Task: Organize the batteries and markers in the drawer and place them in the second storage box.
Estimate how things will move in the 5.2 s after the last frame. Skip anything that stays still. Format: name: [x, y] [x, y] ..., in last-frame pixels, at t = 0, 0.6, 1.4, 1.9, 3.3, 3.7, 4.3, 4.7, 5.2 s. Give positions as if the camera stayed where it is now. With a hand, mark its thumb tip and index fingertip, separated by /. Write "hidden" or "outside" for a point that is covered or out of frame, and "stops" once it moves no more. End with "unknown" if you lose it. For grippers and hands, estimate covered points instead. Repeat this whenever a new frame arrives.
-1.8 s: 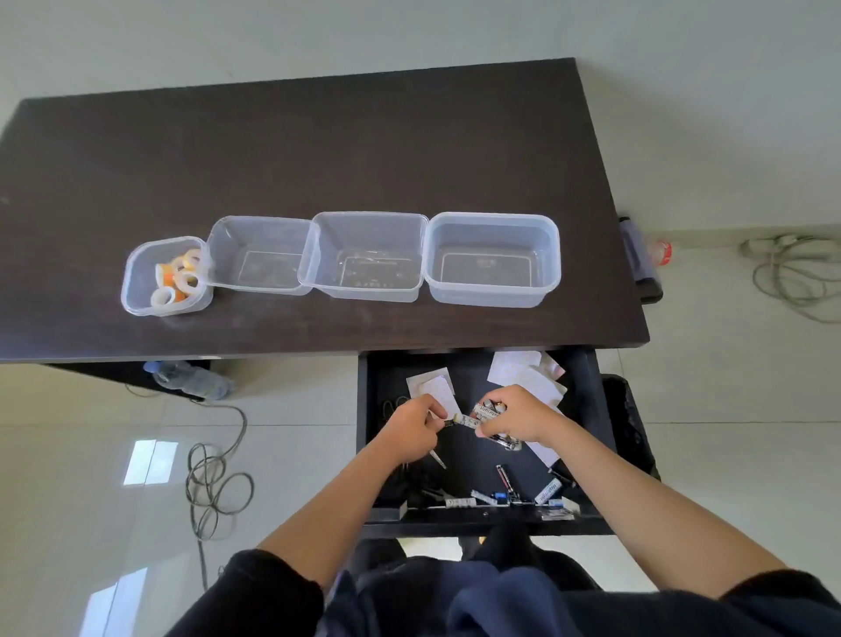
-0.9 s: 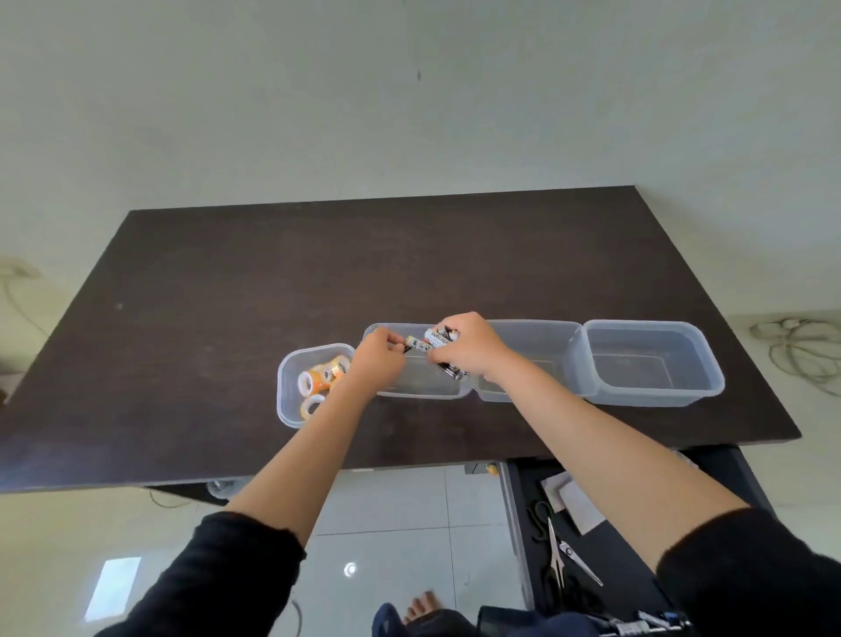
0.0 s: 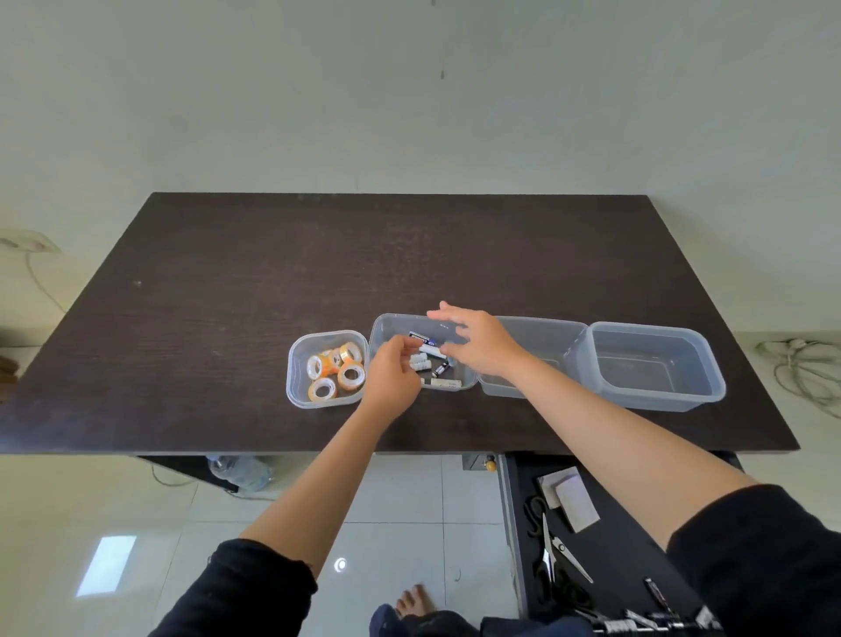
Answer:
bunch of assorted slim batteries: [647, 621] [647, 621] [647, 621] [632, 612] [633, 614] [625, 613] [624, 621] [626, 621] [633, 617]
left hand: [402, 368]/[416, 345] [557, 493]/[560, 479] [606, 602]/[602, 593] [566, 590]/[576, 585] [623, 617]/[612, 582] [626, 624]/[614, 612] [627, 628]/[623, 625] [639, 636]/[627, 628] [638, 636]/[635, 629]
right hand: [443, 350]/[429, 315] [597, 486]/[592, 481] [721, 588]/[719, 594] [706, 608]/[670, 603] [687, 614]/[643, 599] [668, 622]/[632, 604] [643, 627]/[650, 632] [645, 635]/[650, 636] [660, 633]/[657, 627]

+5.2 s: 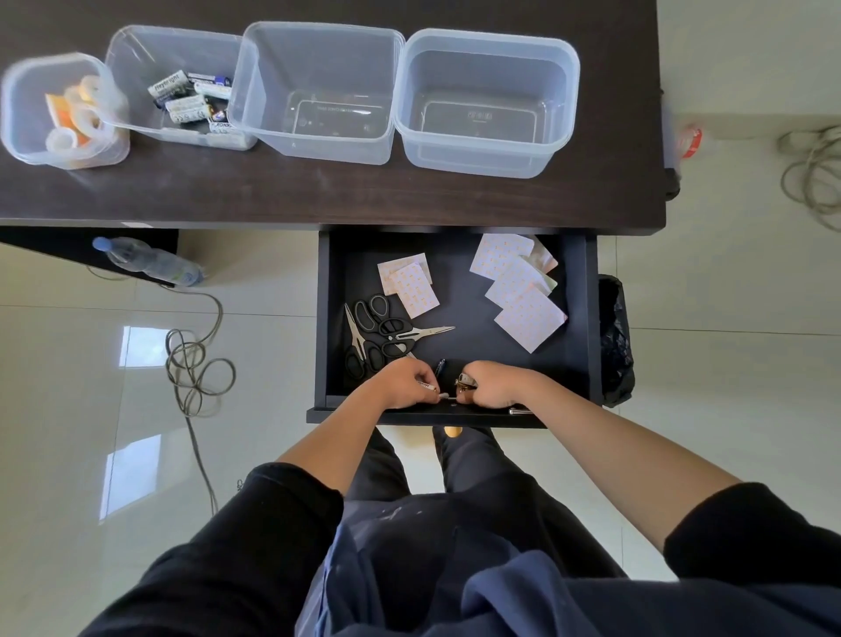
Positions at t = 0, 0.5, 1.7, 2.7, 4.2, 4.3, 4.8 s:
bunch of assorted slim batteries: [449, 386] [439, 344] [203, 99] [195, 98] stops
black and blue battery: [440, 366] [440, 366] [440, 366] [440, 366] [241, 185] [198, 140] [177, 98]
left hand: [436, 399]/[436, 394] [410, 355]/[419, 356] [136, 68]/[146, 41] [371, 302]/[377, 290] [183, 187]/[150, 154] [146, 161]/[84, 125] [118, 136]/[88, 93]
right hand: [459, 398]/[463, 394] [449, 340]/[450, 341] [187, 66]/[188, 42] [410, 317]/[398, 312] [246, 195]/[249, 189] [198, 150]/[205, 144] [168, 93]/[180, 97]

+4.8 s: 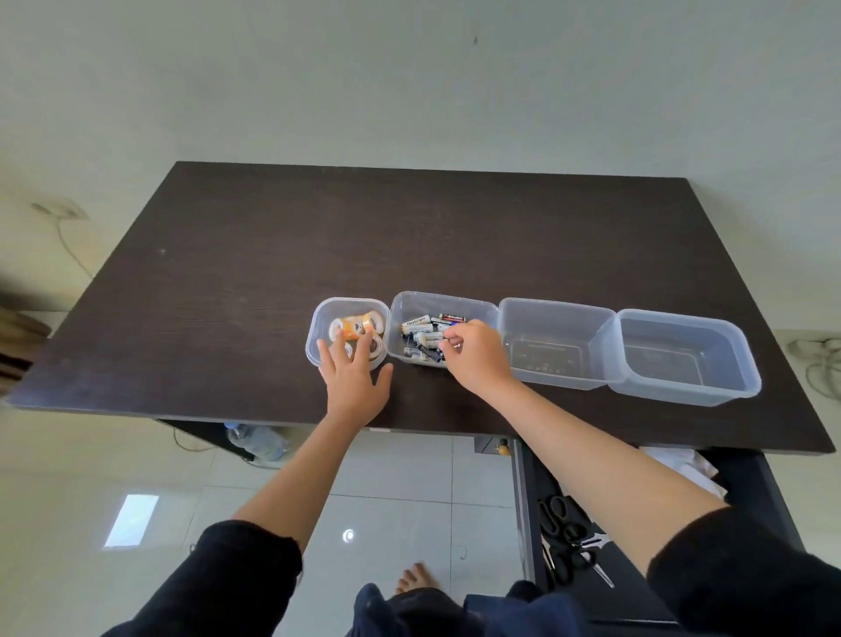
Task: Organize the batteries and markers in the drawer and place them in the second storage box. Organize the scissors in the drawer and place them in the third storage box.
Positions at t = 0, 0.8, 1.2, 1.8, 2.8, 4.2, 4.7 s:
black-handled scissors: [549, 561] [549, 561] [549, 561] [562, 535] [571, 557] [584, 470] [552, 340]
black-handled scissors: [586, 541] [586, 541] [586, 541] [596, 544] [608, 558] [656, 482] [630, 411]
black-handled scissors: [589, 560] [589, 560] [589, 560] [589, 560] [608, 595] [632, 516] [591, 439]
left hand: [386, 362]/[367, 331] [526, 481]/[517, 457] [597, 551]/[564, 508] [585, 557]/[554, 515] [577, 571]/[573, 520] [597, 506]/[567, 459] [553, 372]/[534, 334]
right hand: [446, 340]/[446, 340] [548, 460]/[543, 453] [622, 547]/[610, 528] [619, 578]/[612, 532] [636, 567]/[634, 556] [687, 514]/[688, 505] [650, 444]/[657, 434]

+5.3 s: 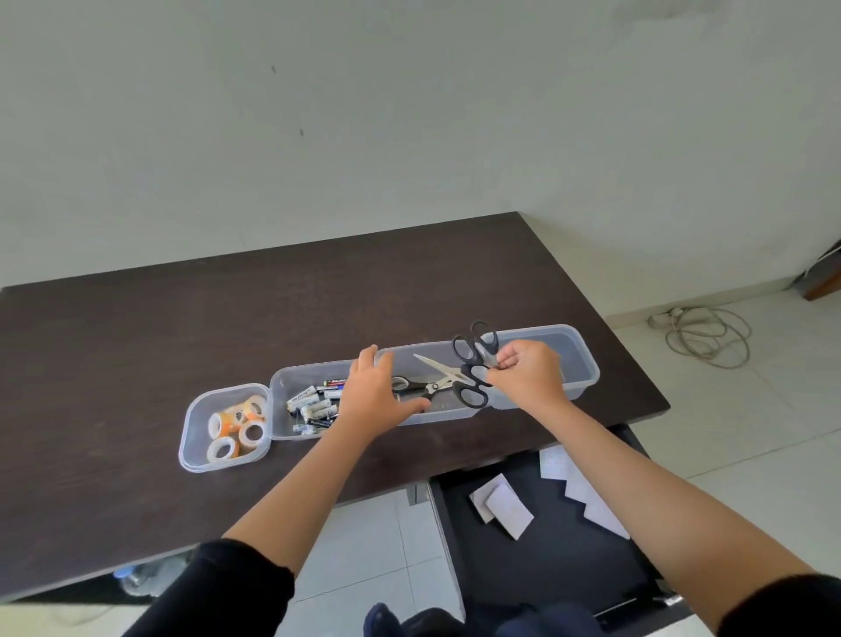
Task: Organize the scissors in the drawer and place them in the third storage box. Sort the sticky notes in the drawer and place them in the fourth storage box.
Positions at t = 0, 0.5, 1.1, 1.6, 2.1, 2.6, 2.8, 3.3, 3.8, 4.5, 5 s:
black-handled scissors: [481, 349] [435, 362] [422, 384] stops
black-handled scissors: [456, 377] [431, 389] stops
green sticky note pad: [556, 461] [556, 461] [556, 461] [556, 461] [555, 460] [564, 517] [568, 519] [567, 511] [564, 519] [548, 557] [553, 551]
tan sticky note pad: [580, 483] [580, 483] [580, 483] [580, 483] [575, 494] [597, 548] [598, 554] [598, 554] [598, 554] [596, 558] [591, 531]
small purple sticky note pad: [510, 510] [510, 510] [510, 510] [510, 510] [513, 510] [541, 547] [542, 548] [559, 553] [567, 562] stops
small pale sticky note pad: [485, 496] [485, 496] [485, 496] [485, 496] [496, 489] [525, 524] [529, 526] [534, 523] stops
left hand: [426, 401]/[391, 352] [424, 415]/[382, 360] [445, 419]/[423, 383] [516, 517]/[496, 482] [511, 526]/[486, 483] [534, 557]/[510, 511] [537, 559]/[512, 517] [538, 511]/[524, 507] [554, 524]/[548, 506] [534, 561]/[526, 533] [540, 552]/[531, 528]
right hand: [485, 371]/[495, 365] [454, 377]/[453, 376] [465, 397]/[463, 390] [556, 502]/[554, 475] [554, 484]/[562, 440] [569, 531]/[563, 496] [572, 519]/[568, 501] [573, 520]/[577, 513] [582, 556]/[589, 541] [588, 554]/[581, 521] [591, 526]/[598, 527]

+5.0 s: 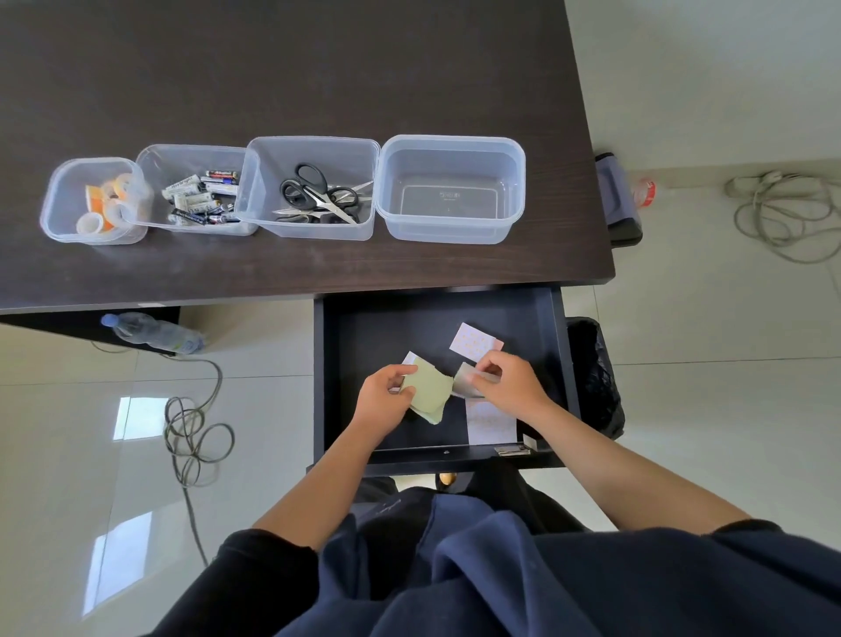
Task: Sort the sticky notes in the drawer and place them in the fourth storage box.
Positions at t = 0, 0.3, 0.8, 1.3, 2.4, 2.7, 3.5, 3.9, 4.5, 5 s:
green sticky note pad: [427, 390] [426, 380] [414, 382] [414, 386] [414, 388] [415, 372] [420, 368] [423, 381] [404, 402] [420, 402]
tan sticky note pad: [470, 382] [472, 343] [438, 362] [439, 362] [433, 375] [434, 363] [428, 358] [427, 372] [404, 391] [421, 392]
green sticky note pad: [490, 422] [490, 422] [490, 422] [490, 422] [490, 422] [490, 422] [490, 422] [490, 422] [487, 423] [470, 364]
left hand: [409, 388]/[412, 366] [408, 377]/[411, 358] [401, 354]/[411, 350] [403, 350]/[414, 347] [405, 360]/[399, 339] [416, 364]/[401, 338] [412, 365]/[414, 339] [420, 394]/[417, 354] [396, 413]/[392, 372] [409, 413]/[410, 371]
right hand: [472, 378]/[477, 381] [464, 349]/[473, 349] [433, 388]/[441, 378] [434, 395]/[442, 379] [435, 379]/[441, 348] [434, 366]/[449, 342] [426, 368]/[442, 328] [433, 385]/[443, 338] [487, 410]/[486, 401] [480, 358]/[487, 356]

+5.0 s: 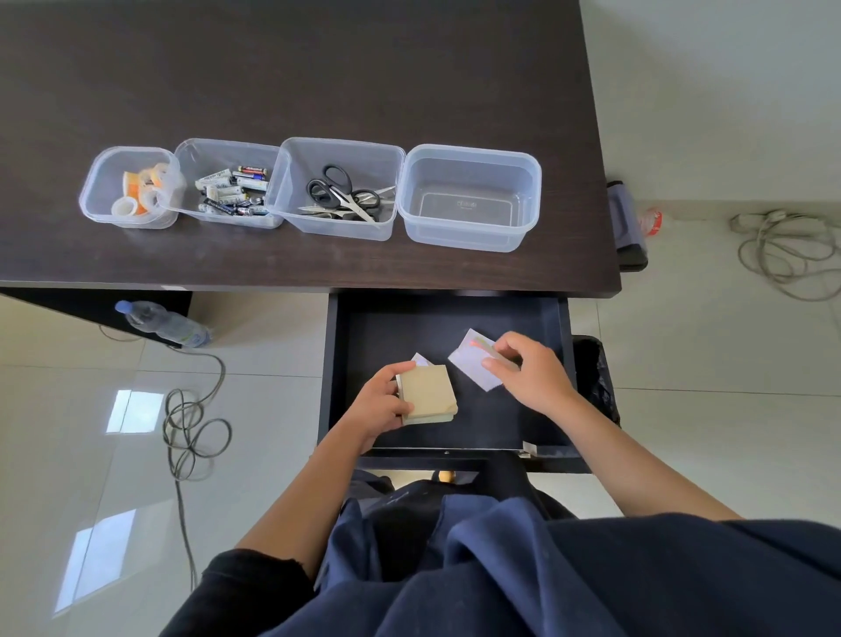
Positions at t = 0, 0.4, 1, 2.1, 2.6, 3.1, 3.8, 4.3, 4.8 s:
green sticky note pad: [426, 399] [438, 394] [440, 390] [414, 418] [372, 420] [372, 421] [406, 411] [412, 397] [413, 396]
tan sticky note pad: [427, 390] [426, 382] [430, 383] [412, 412] [371, 414] [372, 416] [405, 405] [412, 391] [413, 391]
green sticky note pad: [478, 363] [453, 366] [450, 367] [411, 404] [368, 407] [368, 409] [400, 402] [405, 386] [407, 384]
small purple sticky note pad: [414, 384] [414, 384] [414, 384] [414, 384] [410, 384] [397, 391] [397, 384] [410, 370] [405, 363]
left hand: [414, 410]/[417, 369] [431, 397]/[435, 349] [423, 398]/[428, 344] [407, 424]/[408, 389] [368, 428]/[359, 391] [368, 429]/[362, 391] [397, 413]/[397, 373] [408, 395]/[399, 352] [406, 392]/[400, 347]
right hand: [487, 361]/[493, 359] [451, 396]/[459, 382] [457, 370]/[472, 338] [417, 403]/[425, 375] [428, 393]/[443, 381] [425, 397]/[428, 393] [432, 368]/[426, 359] [421, 371]/[427, 341] [419, 376]/[424, 346]

